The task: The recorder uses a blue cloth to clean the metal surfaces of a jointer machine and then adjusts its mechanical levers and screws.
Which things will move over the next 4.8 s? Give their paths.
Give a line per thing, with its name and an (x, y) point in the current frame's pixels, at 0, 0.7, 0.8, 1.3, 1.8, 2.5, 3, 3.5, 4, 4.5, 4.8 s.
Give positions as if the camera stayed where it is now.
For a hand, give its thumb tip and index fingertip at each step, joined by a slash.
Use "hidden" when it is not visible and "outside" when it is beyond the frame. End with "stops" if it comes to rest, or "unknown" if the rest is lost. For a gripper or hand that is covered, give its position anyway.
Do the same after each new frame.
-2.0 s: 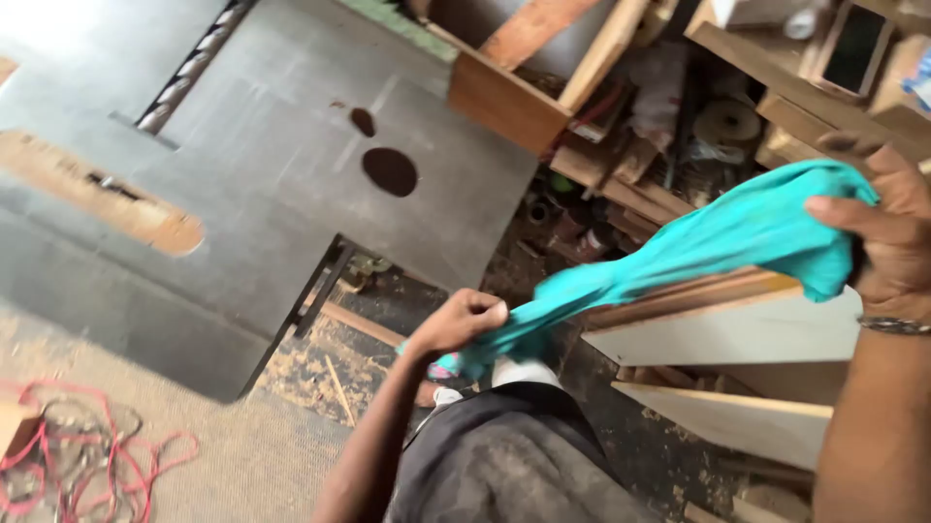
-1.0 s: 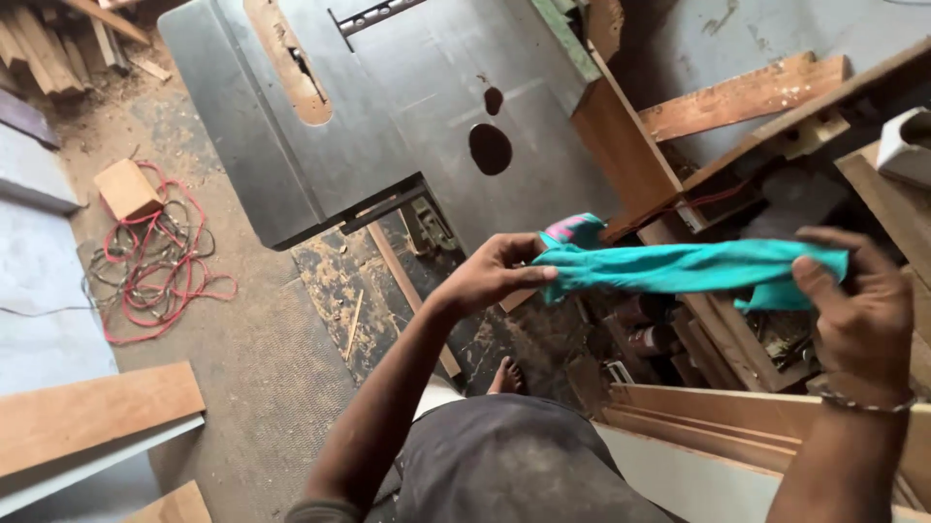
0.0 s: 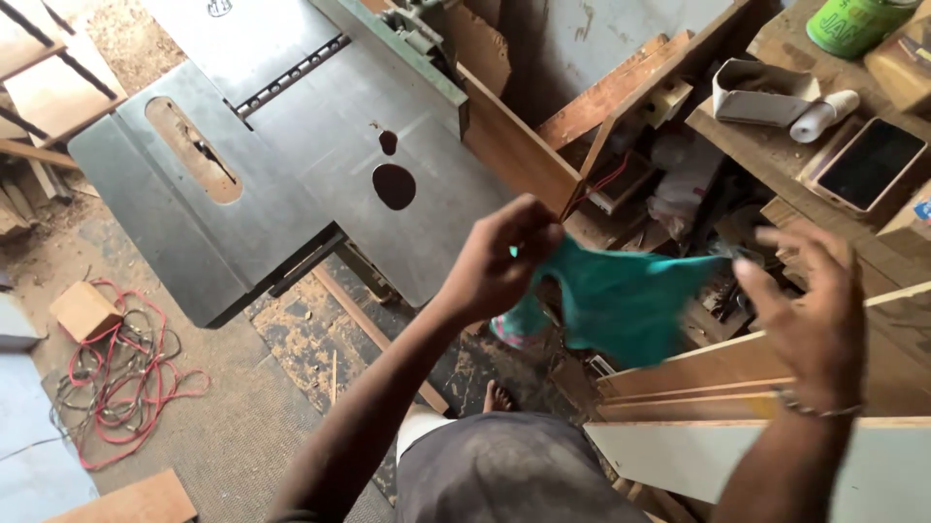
small turquoise cloth rag: (618, 302) (559, 333) (550, 350) (550, 329) (621, 334) (539, 343) (370, 293) (415, 303) (377, 312) (367, 304) (370, 291)
turquoise cloth with pink print: (518, 317) (502, 375) (480, 318) (486, 346) (512, 345) (552, 396) (663, 259) (674, 209) stops
left hand: (554, 227)/(550, 230) (572, 276)/(551, 282) (553, 284)/(538, 289) (540, 357)/(511, 349) (496, 399)/(497, 403) (551, 332)/(560, 336) (382, 302)/(391, 299) (410, 314)/(416, 293) (378, 312)/(369, 300) (294, 310)/(303, 295) (340, 294)/(331, 264)
right hand: (748, 269)/(766, 243) (570, 256)/(564, 264) (554, 272)/(553, 275) (580, 287)/(581, 290) (652, 306)/(656, 316) (618, 343)/(619, 314) (717, 245)/(702, 245) (458, 297)/(447, 296) (360, 341)/(366, 329) (389, 266)/(381, 279) (395, 248)/(392, 255)

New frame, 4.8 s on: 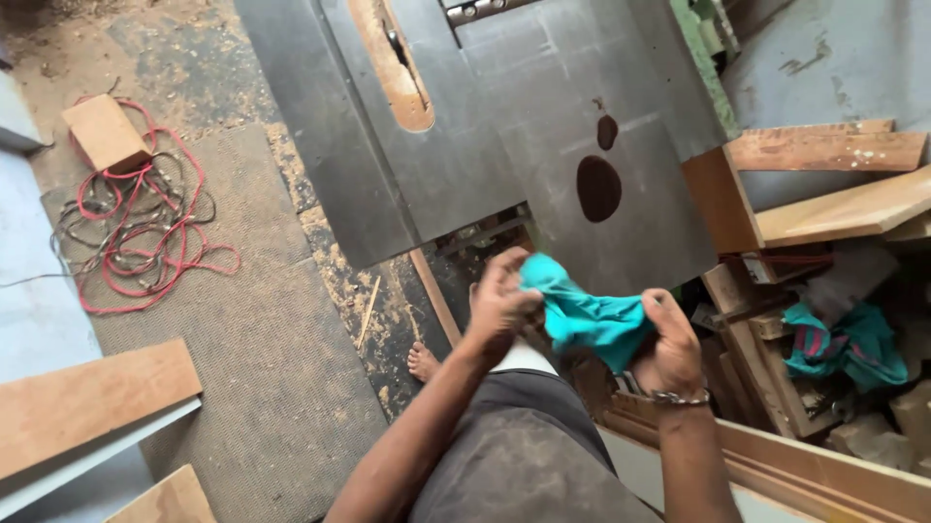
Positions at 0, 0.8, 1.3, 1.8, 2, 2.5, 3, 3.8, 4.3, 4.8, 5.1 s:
small turquoise cloth rag: (586, 317) (594, 248) (579, 193) (560, 217) (568, 215) (569, 229) (601, 255) (583, 216) (664, 207) (606, 162) (624, 113)
left hand: (544, 299)/(535, 257) (541, 225)/(543, 247) (567, 203)/(566, 159) (507, 229)/(529, 210) (501, 242)/(532, 231) (555, 259)/(553, 229) (591, 258)/(578, 244) (563, 206)/(568, 207) (523, 209)/(520, 212) (417, 149)/(411, 152) (415, 143)/(408, 147)
right hand: (650, 297)/(640, 301) (605, 235)/(609, 182) (622, 200)/(601, 182) (618, 187)/(606, 174) (673, 168)/(618, 147) (563, 262)/(596, 202) (627, 237)/(619, 208) (601, 214)/(602, 202) (671, 207)/(686, 203) (617, 173)/(615, 160) (635, 122)/(631, 110)

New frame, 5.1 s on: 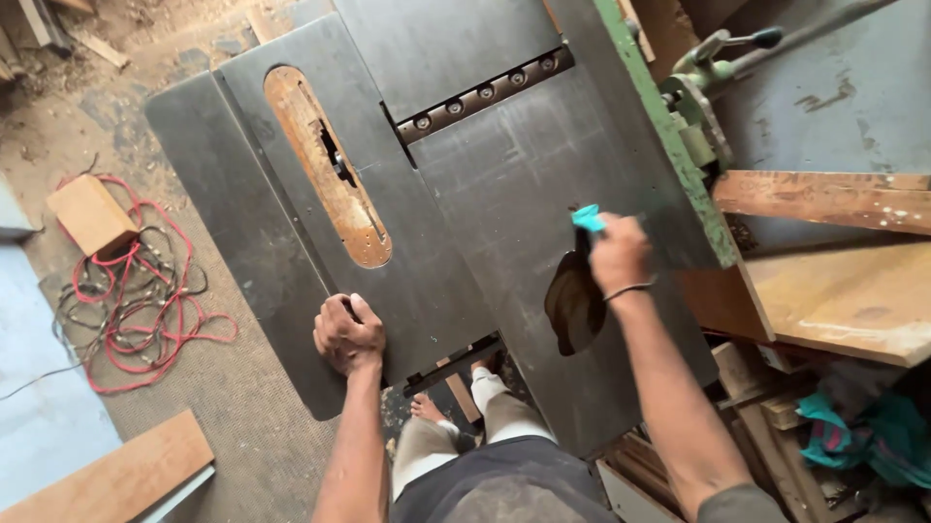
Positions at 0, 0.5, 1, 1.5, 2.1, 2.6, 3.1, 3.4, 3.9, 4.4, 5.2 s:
small turquoise cloth rag: (588, 219) (592, 113) (546, 93) (479, 108) (513, 95) (522, 326) (467, 175) (535, 343) (561, 87) (561, 85) (537, 211)
right hand: (601, 230)/(595, 216) (594, 109)/(600, 92) (550, 110)/(542, 94) (484, 125)/(480, 109) (510, 107)/(507, 103) (536, 353)/(511, 324) (484, 196)/(466, 182) (555, 361)/(531, 336) (563, 95)/(552, 89) (556, 83)/(554, 89) (548, 228)/(543, 217)

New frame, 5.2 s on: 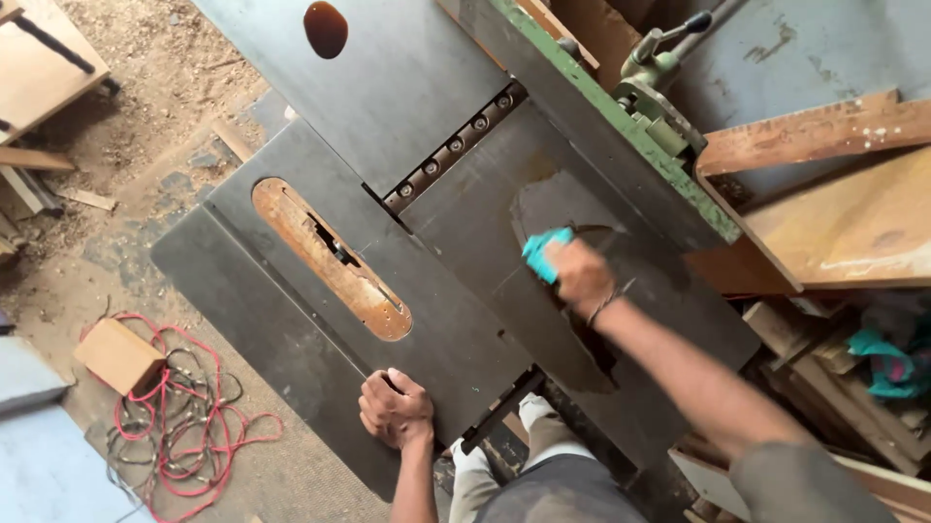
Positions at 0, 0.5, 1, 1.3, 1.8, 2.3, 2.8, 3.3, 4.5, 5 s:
small turquoise cloth rag: (545, 251) (546, 201) (558, 215) (571, 158) (627, 237) (630, 260) (635, 236) (697, 305) (636, 449) (649, 463)
left hand: (394, 375)/(386, 378) (398, 374)/(391, 378) (400, 374)/(392, 377) (403, 374)/(395, 380) (399, 374)/(390, 377) (401, 378)/(394, 383) (403, 378)/(395, 384) (401, 377)/(393, 382) (403, 387)/(396, 394) (411, 389)/(405, 393)
right hand: (560, 264)/(552, 255) (556, 218)/(558, 218) (571, 230)/(563, 217) (578, 169)/(576, 165) (638, 255)/(631, 242) (650, 270)/(631, 257) (659, 253)/(640, 241) (706, 322)/(703, 307) (652, 452)/(628, 440) (667, 482)/(646, 461)

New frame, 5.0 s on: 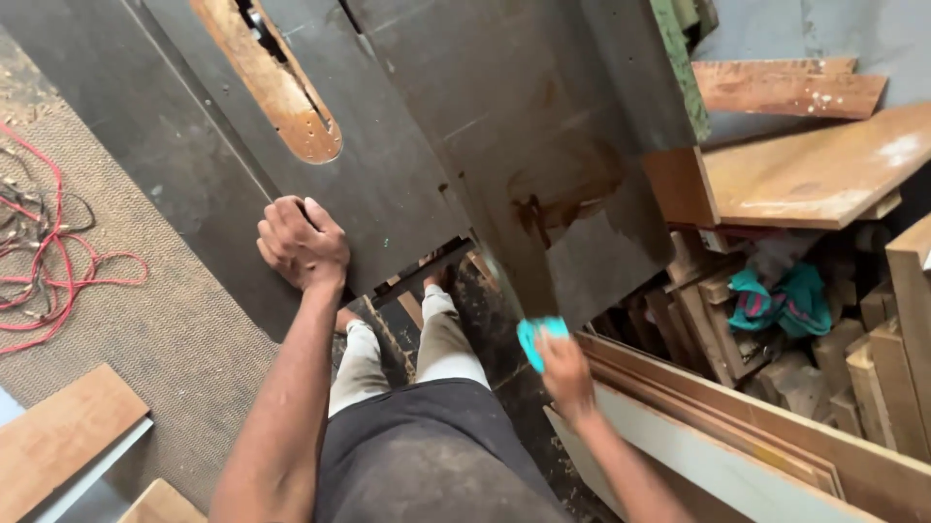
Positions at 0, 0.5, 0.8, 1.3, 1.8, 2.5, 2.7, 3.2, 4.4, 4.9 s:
small turquoise cloth rag: (540, 338) (496, 241) (541, 341) (596, 313) (649, 226) (532, 220) (576, 265) (558, 122) (530, 305) outside
left hand: (311, 200)/(302, 204) (315, 205)/(304, 208) (318, 200)/(307, 203) (318, 201)/(305, 202) (314, 201)/(301, 203) (314, 196)/(303, 199) (313, 194)/(302, 197) (312, 197)/(301, 199) (299, 187)/(289, 188) (296, 189)/(286, 193)
right hand: (551, 357)/(538, 335) (491, 254)/(487, 233) (551, 355)/(534, 334) (603, 323)/(598, 318) (656, 226)/(654, 239) (564, 231)/(560, 221) (582, 282)/(573, 265) (564, 125)/(565, 138) (542, 312)/(519, 297) outside

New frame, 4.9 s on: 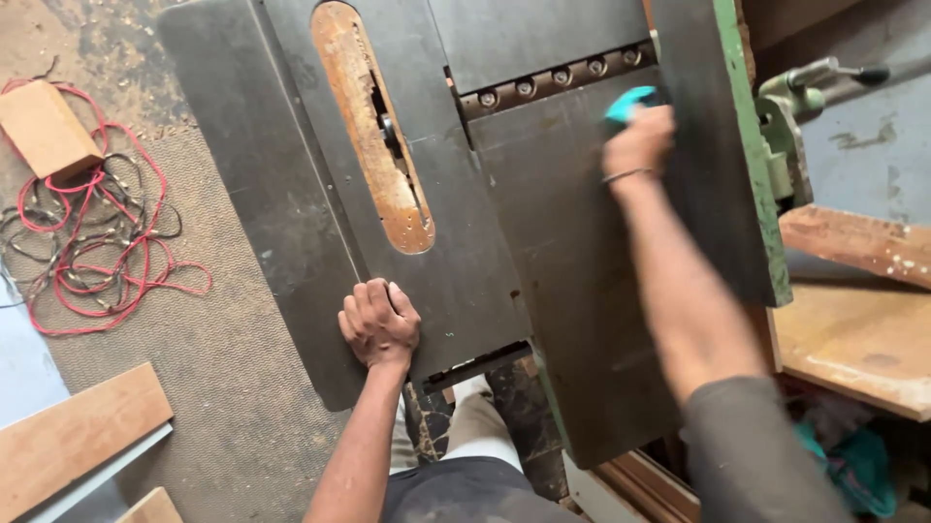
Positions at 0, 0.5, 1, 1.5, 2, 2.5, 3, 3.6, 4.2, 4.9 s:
small turquoise cloth rag: (630, 105) (605, 117) (672, 193) (618, 367) (550, 300) (711, 298) (642, 205) (740, 245) outside (678, 63)
left hand: (394, 288)/(384, 290) (397, 287)/(387, 288) (404, 288)/(394, 289) (407, 292)/(397, 293) (414, 303)/(406, 305) (416, 294)/(408, 295) (412, 288)/(402, 285) (403, 292)/(394, 292) (403, 300)/(394, 304) (403, 299)/(395, 307)
right hand: (639, 107)/(639, 119) (618, 125)/(618, 124) (683, 207)/(676, 197) (608, 389)/(615, 367) (568, 320)/(541, 298) (708, 308)/(707, 306) (636, 225)/(633, 219) (733, 266)/(731, 239) (653, 32)/(656, 22) (669, 104)/(672, 91)

